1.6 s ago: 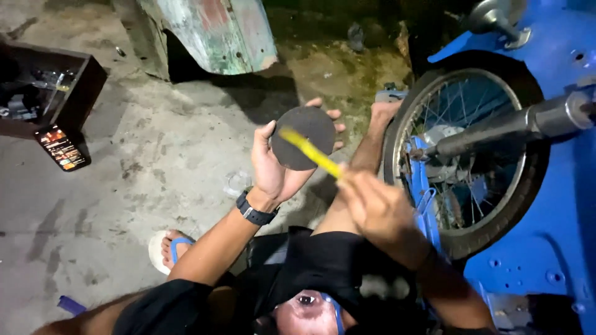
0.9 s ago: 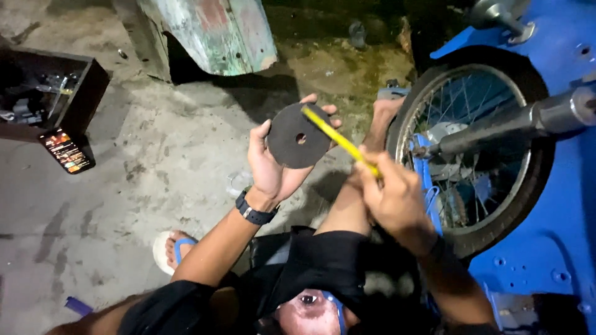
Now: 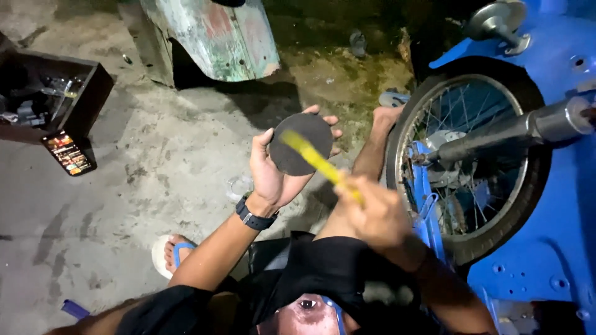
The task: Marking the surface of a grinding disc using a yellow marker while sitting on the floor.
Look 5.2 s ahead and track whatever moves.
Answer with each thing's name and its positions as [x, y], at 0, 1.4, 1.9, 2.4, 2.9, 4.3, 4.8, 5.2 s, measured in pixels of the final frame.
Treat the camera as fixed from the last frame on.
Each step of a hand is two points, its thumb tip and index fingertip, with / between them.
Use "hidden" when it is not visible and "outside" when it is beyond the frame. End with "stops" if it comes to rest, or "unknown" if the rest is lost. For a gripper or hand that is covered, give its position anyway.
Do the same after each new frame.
dark gray grinding disc: [301, 144] [307, 145] [308, 144] [302, 145] [307, 143] [298, 116] [298, 120] [291, 125]
yellow-handled wire brush: [319, 162] [314, 174] [319, 163] [335, 151] [349, 145] [346, 73] [352, 84] [339, 87]
left hand: [267, 129]/[316, 105] [271, 130]/[321, 107] [261, 122]/[323, 106] [256, 123]/[316, 107] [265, 121]/[320, 102] [256, 117]/[287, 104] [278, 99]/[272, 136] [234, 85]/[284, 86]
right hand: [341, 192]/[343, 184] [329, 197]/[331, 189] [343, 189]/[346, 186] [356, 183]/[362, 179] [366, 169]/[369, 162] [330, 105]/[329, 108] [326, 107]/[322, 118] [317, 109]/[316, 118]

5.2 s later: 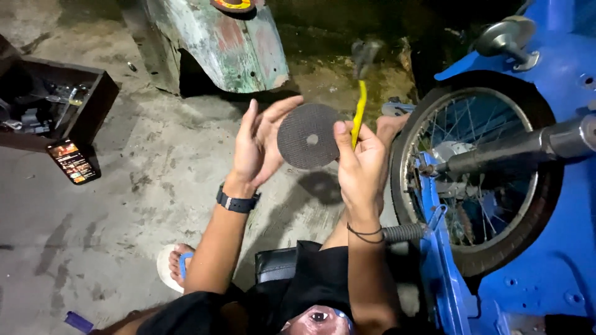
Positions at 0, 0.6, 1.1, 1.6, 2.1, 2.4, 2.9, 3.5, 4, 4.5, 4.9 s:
dark gray grinding disc: [311, 137] [319, 138] [323, 132] [329, 136] [344, 144] [340, 144] [321, 126] [311, 131] [312, 134] stops
yellow-handled wire brush: [361, 99] [339, 128] [379, 104] [400, 83] [399, 84] [400, 75] [392, 108] [309, 148] [306, 146] [301, 151] [338, 132]
left hand: [254, 96]/[303, 97] [291, 117]/[312, 133] [299, 115]/[321, 131] [304, 125]/[321, 130] [321, 126]/[338, 132] [320, 129]/[337, 139] [286, 118]/[313, 116] [271, 116]/[309, 91] [278, 121]/[316, 94] [273, 114]/[316, 90] [279, 120]/[320, 94]
right hand: [339, 121]/[336, 130] [310, 160]/[338, 138] [384, 126]/[380, 120] [357, 123]/[383, 113] [344, 124]/[373, 116] [341, 118]/[374, 116] [391, 140]/[381, 127] [329, 182]/[332, 166] [332, 183]/[325, 176] [320, 181]/[317, 161] [353, 169]/[352, 144]

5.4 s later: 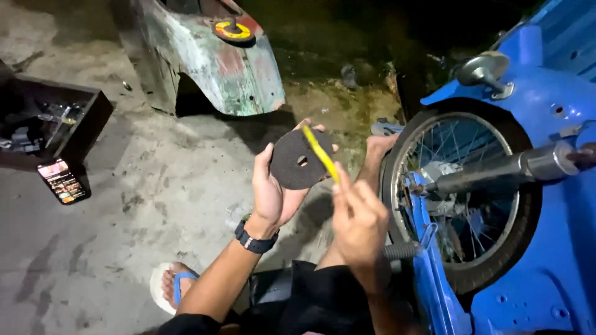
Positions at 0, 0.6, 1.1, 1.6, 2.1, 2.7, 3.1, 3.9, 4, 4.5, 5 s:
dark gray grinding disc: [302, 159] [299, 157] [299, 157] [298, 160] [294, 153] [287, 152] [279, 152] [281, 149] [282, 149] [286, 152] [285, 153]
yellow-handled wire brush: [321, 154] [304, 170] [305, 165] [298, 193] [320, 175] [328, 169] [300, 185] [328, 173] [314, 181] [334, 165] [312, 182]
left hand: [270, 146]/[308, 120] [267, 143]/[308, 119] [269, 143]/[308, 120] [254, 138]/[308, 121] [243, 134]/[301, 116] [255, 135]/[294, 114] [244, 136]/[283, 114] [244, 133]/[285, 111] [246, 132]/[286, 110] [252, 136]/[291, 115] [251, 138]/[291, 117]
right hand: [337, 189]/[336, 166] [320, 201]/[320, 184] [323, 197]/[321, 179] [320, 223]/[313, 199] [338, 206]/[335, 187] [343, 200]/[344, 181] [323, 216]/[318, 197] [345, 205]/[346, 186] [332, 216]/[331, 195] [350, 195]/[350, 175] [334, 211]/[331, 191]

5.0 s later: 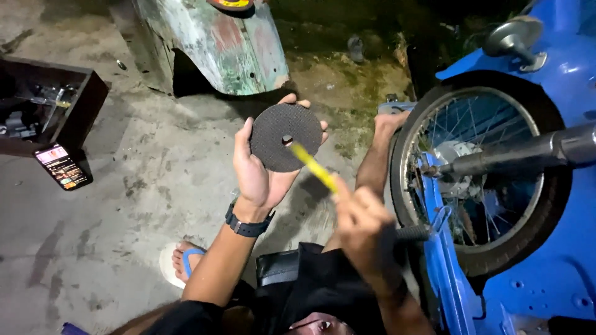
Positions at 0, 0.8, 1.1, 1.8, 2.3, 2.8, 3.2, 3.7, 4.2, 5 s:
dark gray grinding disc: [286, 138] [305, 135] [321, 131] [300, 150] [282, 137] [250, 123] [230, 103] [248, 85] [248, 91] [263, 124]
yellow-handled wire brush: [316, 167] [317, 150] [334, 140] [318, 155] [317, 132] [272, 98] [248, 77] [258, 86] [272, 69] [287, 119]
left hand: [249, 121]/[292, 97] [272, 117]/[312, 96] [287, 114]/[329, 88] [257, 141]/[298, 101] [236, 128]/[276, 83] [203, 117]/[234, 73] [181, 99]/[210, 53] [208, 79]/[238, 38] [210, 79]/[243, 49] [227, 118]/[258, 88]
right hand: [339, 198]/[336, 177] [337, 184]/[334, 167] [349, 171]/[352, 148] [346, 189]/[341, 163] [353, 167]/[343, 138] [326, 127]/[296, 91] [299, 98]/[267, 66] [300, 103]/[280, 74] [311, 68]/[297, 68] [318, 131]/[318, 128]

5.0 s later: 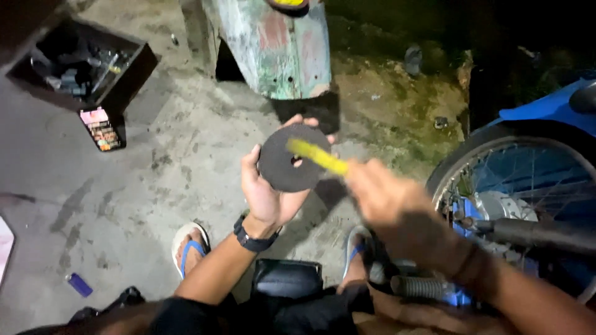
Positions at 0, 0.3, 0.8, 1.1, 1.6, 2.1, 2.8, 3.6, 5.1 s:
dark gray grinding disc: [294, 158] [302, 163] [300, 166] [302, 168] [301, 167] [300, 166] [306, 158] stops
yellow-handled wire brush: [323, 158] [328, 157] [307, 184] [314, 179] [308, 183] [333, 150] [312, 174] [320, 166] [313, 174]
left hand: [256, 147]/[298, 117] [264, 152]/[304, 123] [263, 154]/[303, 125] [264, 156]/[304, 127] [263, 156]/[303, 124] [262, 157]/[300, 123] [262, 145]/[299, 115] [273, 152]/[310, 115] [270, 147]/[314, 117]
right hand: [356, 180]/[357, 174] [360, 179]/[356, 160] [351, 201]/[335, 180] [353, 191]/[346, 179] [342, 194]/[339, 178] [365, 171]/[361, 151] [348, 184]/[345, 165] [358, 182]/[350, 161] [354, 186]/[346, 165]

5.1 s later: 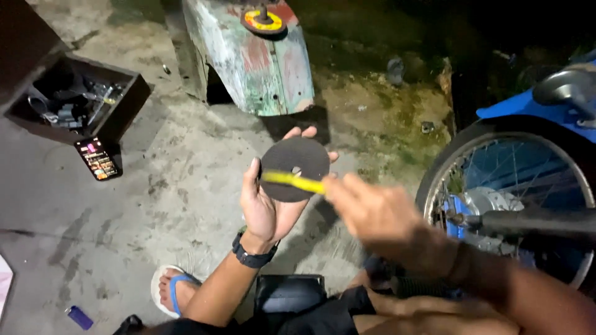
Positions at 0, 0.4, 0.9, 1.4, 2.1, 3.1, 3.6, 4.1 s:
yellow-handled wire brush: [299, 182] [322, 149] [305, 180] [300, 188] [314, 167] [304, 177] [315, 158] [306, 173]
left hand: [257, 159]/[297, 129] [258, 159]/[298, 128] [257, 163]/[297, 131] [259, 165]/[298, 134] [255, 164]/[297, 132] [254, 164]/[293, 133] [248, 161]/[287, 129] [243, 164]/[281, 131]
right hand: [339, 191]/[329, 172] [357, 169]/[350, 148] [343, 184]/[337, 172] [337, 197]/[331, 177] [350, 181]/[348, 177] [339, 187]/[346, 194] [349, 179]/[343, 156] [343, 181]/[339, 171]

